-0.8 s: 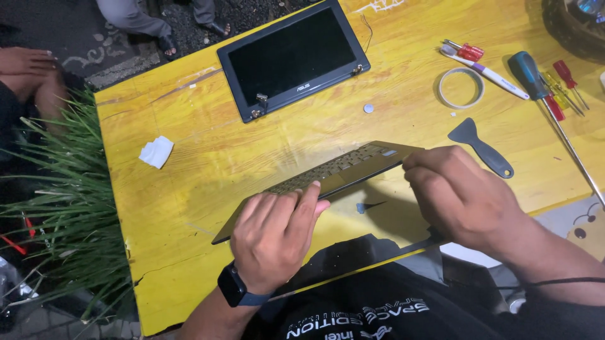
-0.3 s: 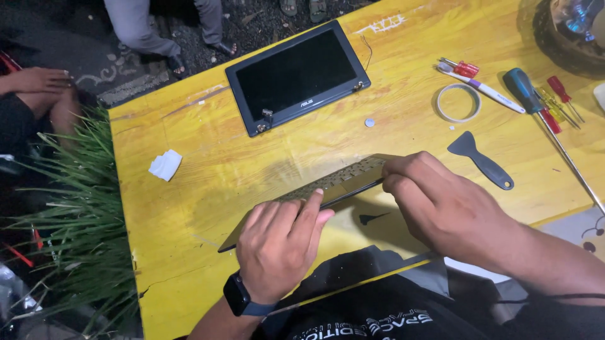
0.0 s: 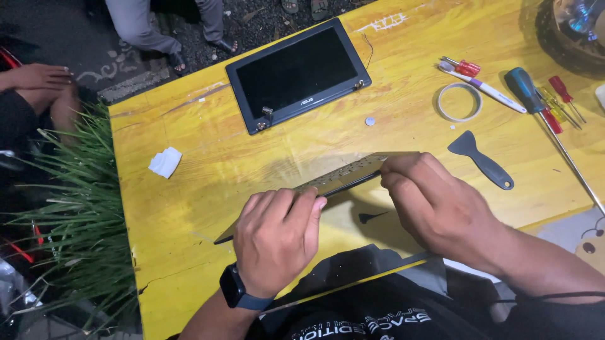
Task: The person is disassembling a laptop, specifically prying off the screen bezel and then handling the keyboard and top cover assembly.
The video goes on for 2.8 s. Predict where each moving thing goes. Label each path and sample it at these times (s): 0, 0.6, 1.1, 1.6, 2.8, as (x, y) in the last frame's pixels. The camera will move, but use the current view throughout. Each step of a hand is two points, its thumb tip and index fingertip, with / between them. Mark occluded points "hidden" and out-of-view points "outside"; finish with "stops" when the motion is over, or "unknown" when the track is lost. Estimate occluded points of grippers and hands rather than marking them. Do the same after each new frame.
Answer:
black laptop keyboard and top cover assembly: (322, 185) (318, 186) (317, 178) (309, 172) (326, 197)
left hand: (321, 199)/(314, 197) (316, 199)/(312, 200) (315, 214)/(321, 190) (276, 211)/(242, 180) (238, 236)/(240, 222)
right hand: (399, 180)/(390, 175) (352, 213)/(344, 200) (326, 222)/(326, 218) (378, 170)/(383, 149) (412, 168)/(432, 154)

